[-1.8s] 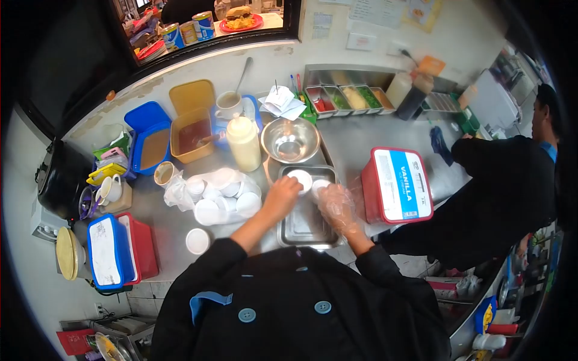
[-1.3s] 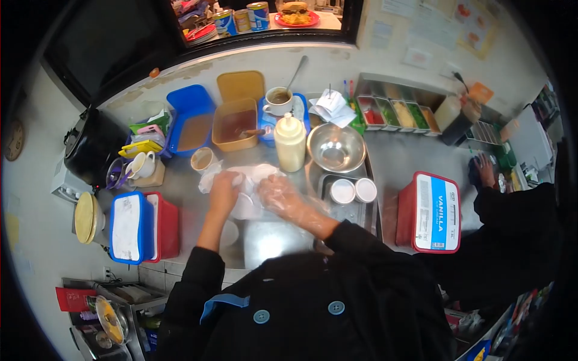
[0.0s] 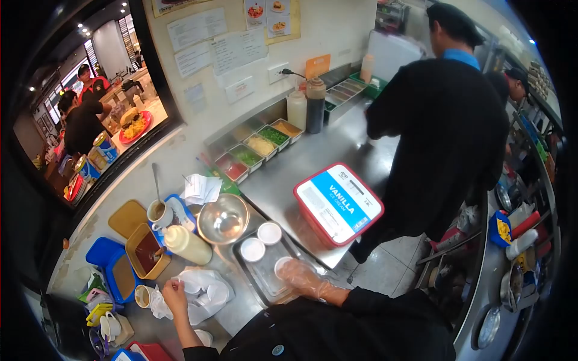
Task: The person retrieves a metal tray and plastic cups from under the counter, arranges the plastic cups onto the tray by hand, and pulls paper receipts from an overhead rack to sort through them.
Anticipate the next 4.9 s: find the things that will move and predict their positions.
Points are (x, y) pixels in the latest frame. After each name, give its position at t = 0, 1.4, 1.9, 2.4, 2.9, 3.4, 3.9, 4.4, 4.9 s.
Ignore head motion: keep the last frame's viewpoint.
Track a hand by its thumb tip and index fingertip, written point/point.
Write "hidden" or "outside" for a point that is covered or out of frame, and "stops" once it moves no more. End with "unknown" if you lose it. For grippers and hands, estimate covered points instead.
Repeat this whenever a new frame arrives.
translucent plastic bag: (197, 294) (182, 296) (192, 298) (186, 300) (186, 300) (186, 299) (197, 295) (176, 309) (197, 297)
white lidded plastic cup: (284, 267) (272, 256) stops
white lidded plastic cup: hidden hidden (223, 269) (286, 269) (278, 280) stops
white lidded plastic cup: hidden hidden (195, 312) (273, 293) (280, 288) stops
white lidded plastic cup: hidden hidden hidden hidden hidden hidden hidden (196, 298) (256, 229)
left hand: (181, 283)/(177, 284) (183, 307)/(178, 303) (184, 311)/(179, 307) (258, 289)/(253, 284) (230, 286)/(222, 281) (184, 300)/(167, 294) (185, 304)/(168, 298) (190, 301)/(199, 293) (195, 299)/(192, 293)
right hand: (288, 281)/(281, 275) (194, 304)/(197, 298) (239, 263)/(241, 258) (297, 265)/(302, 264) (269, 265)/(272, 260) (209, 303)/(208, 303) (231, 258)/(236, 255) (205, 309)/(201, 295) (267, 236)/(269, 232)

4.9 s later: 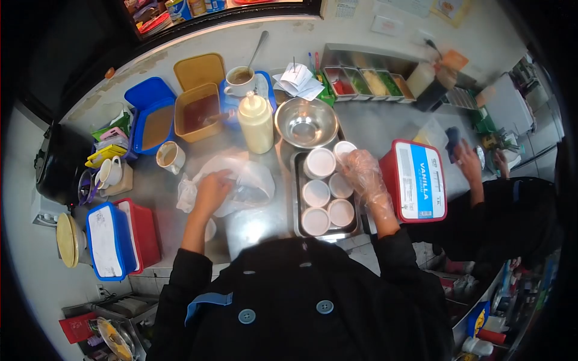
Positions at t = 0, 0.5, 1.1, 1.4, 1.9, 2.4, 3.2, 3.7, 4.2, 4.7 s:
translucent plastic bag: (231, 183) (226, 184) (226, 184) (229, 182) (216, 175) (220, 174) (228, 173) (228, 173) (232, 171) (242, 174)
white lidded plastic cup: hidden hidden hidden hidden (235, 162) (233, 159) (290, 196) (320, 191) stops
white lidded plastic cup: hidden hidden hidden hidden (253, 169) (255, 170) (346, 174) (348, 187) stops
left hand: (229, 184)/(229, 176) (308, 174)/(304, 159) (298, 175)/(295, 162) (229, 190)/(231, 184) (240, 172)/(232, 156) (237, 171)/(223, 154) (292, 213)/(285, 176) (299, 198)/(294, 175) (236, 167)/(234, 160) (319, 209)/(321, 202)
right hand: (346, 165)/(351, 163) (337, 169)/(348, 150) (334, 177)/(342, 158) (311, 173)/(308, 159) (257, 175)/(254, 173) (261, 182)/(261, 172) (335, 186)/(345, 163) (339, 201)/(352, 186) (343, 201)/(359, 187) (348, 203)/(354, 183)

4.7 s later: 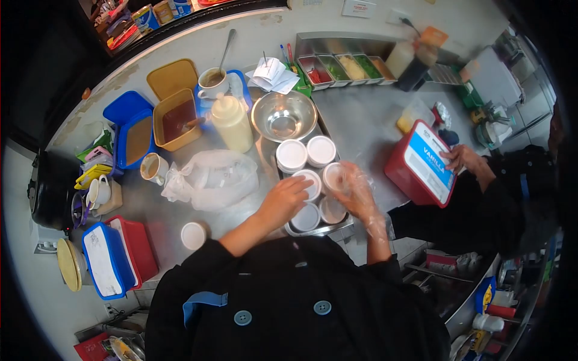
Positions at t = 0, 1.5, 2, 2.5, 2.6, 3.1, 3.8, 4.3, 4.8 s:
translucent plastic bag: (213, 180) (213, 180) (227, 191) (285, 292) (293, 316) outside hidden hidden hidden
left hand: (304, 204)/(305, 197) (247, 197)/(222, 152) (229, 210)/(225, 182) (279, 283)/(286, 275) (295, 296)/(302, 293) outside (258, 331)/(261, 324) (243, 325)/(246, 319) (253, 309)/(256, 303)
right hand: (335, 194)/(339, 173) (342, 220)/(348, 208) (232, 210)/(231, 196) (281, 294)/(293, 285) (286, 314)/(300, 307) outside outside outside (322, 360)/(319, 358)

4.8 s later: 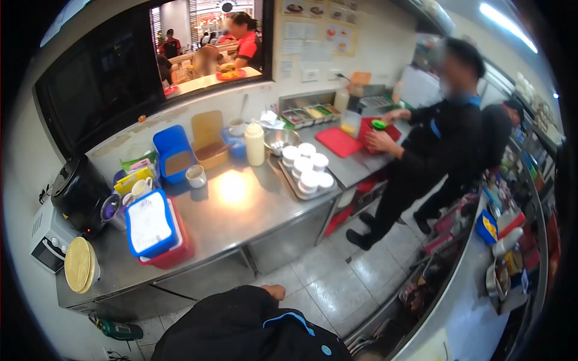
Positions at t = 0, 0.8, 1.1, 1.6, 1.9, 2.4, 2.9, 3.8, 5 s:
rectangular metal tray: (307, 177) (307, 177) (307, 177) (307, 177) (307, 177) (307, 177) (307, 188) (261, 200) hidden
left hand: (282, 301)/(283, 298) (258, 204)/(258, 201) (249, 207)/(248, 205) (251, 208)/(250, 207) (252, 209)/(251, 208) (254, 198)/(251, 196) (277, 172)/(278, 181) (224, 207)/(232, 217) (351, 5)/outside
right hand: (367, 340)/(363, 342) (326, 203)/(324, 204) (321, 199)/(319, 201) (320, 201)/(319, 200) (317, 201)/(318, 200) (322, 200)/(322, 202) (333, 201)/(332, 202) (286, 195)/(285, 195) (360, 4)/(360, 4)

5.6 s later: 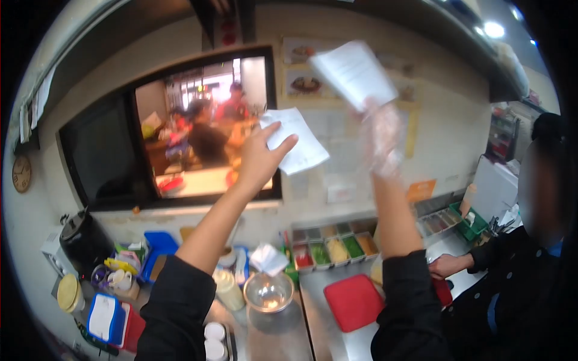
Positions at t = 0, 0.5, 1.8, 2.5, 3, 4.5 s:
white paper receipt: (294, 141) (198, 264) (276, 333) stops
white paper receipt: (355, 76) (206, 268) (278, 341) stops
handwritten paper receipt: hidden hidden hidden outside (280, 240) (331, 292)
white paper receipt: outside outside outside outside hidden (338, 275)
small paper slip: hidden hidden (253, 235) (247, 213) (239, 232) (264, 254)
left hand: (295, 140)/(279, 124) (187, 264)/(185, 253) (255, 309)/(251, 294) (240, 215)/(234, 196) (217, 213)/(234, 218) (293, 265)/(286, 265)
right hand: (369, 103)/(368, 94) (286, 231)/(285, 231) (265, 232)/(266, 232) outside (301, 252)/(305, 246) (338, 288)/(340, 285)

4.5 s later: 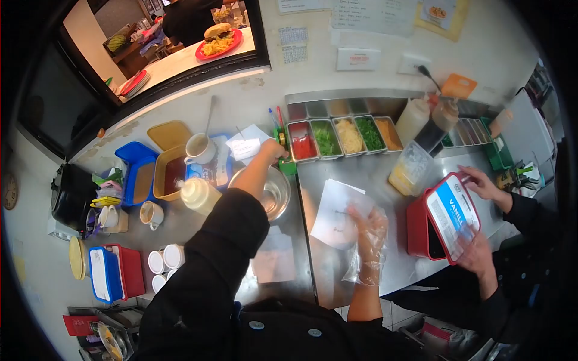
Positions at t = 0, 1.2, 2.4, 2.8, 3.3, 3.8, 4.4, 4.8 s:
white paper receipt: (274, 255) (274, 255) (274, 255) (263, 266) (235, 146) (219, 149) stops
handwritten paper receipt: (340, 215) (316, 232) (219, 233) (220, 240) (244, 208) (251, 202) (248, 180) (242, 182)
white paper receipt: (352, 189) (325, 198) (241, 151) (230, 147) hidden hidden hidden hidden
red pen: (279, 116) (279, 116) (279, 116) (279, 116) (279, 116) (279, 111) (258, 208) (304, 184)
left hand: (289, 154)/(281, 154) (301, 201)/(300, 199) (198, 221)/(202, 216) (203, 234)/(203, 220) (225, 203)/(225, 188) (231, 192)/(229, 181) (228, 185)/(222, 174) (221, 177)/(209, 162)
right hand: (350, 207)/(353, 200) (323, 219)/(325, 210) (239, 136)/(243, 138) (281, 260)/(285, 254) (254, 129)/(251, 128) (275, 118)/(279, 117) (249, 202)/(245, 198) (287, 176)/(287, 173)

